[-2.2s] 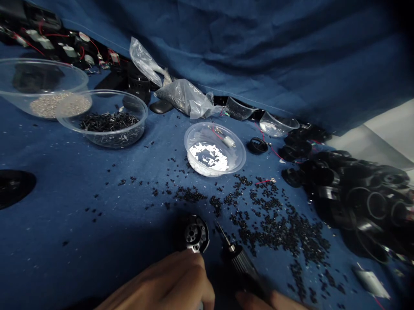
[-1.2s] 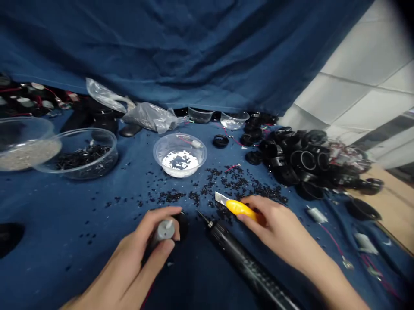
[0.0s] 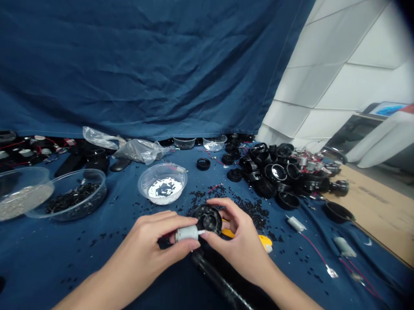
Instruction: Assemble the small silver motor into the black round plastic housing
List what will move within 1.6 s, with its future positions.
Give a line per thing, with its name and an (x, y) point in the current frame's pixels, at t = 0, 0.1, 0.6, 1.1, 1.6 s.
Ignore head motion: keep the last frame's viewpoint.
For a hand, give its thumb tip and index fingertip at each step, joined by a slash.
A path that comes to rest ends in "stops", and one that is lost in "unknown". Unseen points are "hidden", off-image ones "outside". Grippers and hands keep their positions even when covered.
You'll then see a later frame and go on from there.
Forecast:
black round plastic housing: (208, 220) (209, 222) (201, 226) (202, 230) (205, 257)
left hand: (192, 241)/(199, 224) (195, 241)/(197, 225) (186, 238)/(181, 236) (185, 239)/(179, 235) (185, 255)/(198, 240)
right hand: (205, 232)/(206, 204) (206, 235)/(205, 206) (202, 251)/(202, 205) (201, 252)/(202, 208) (192, 281)/(206, 214)

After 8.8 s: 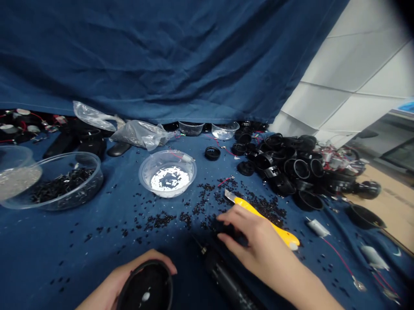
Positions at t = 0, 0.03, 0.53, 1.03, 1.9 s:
black round plastic housing: (147, 288) (148, 289) (145, 300) (145, 302) (141, 304)
right hand: (227, 229)/(219, 223) (223, 234)/(214, 230) (208, 224)/(207, 232) (190, 226)/(188, 234) (188, 227)/(186, 240)

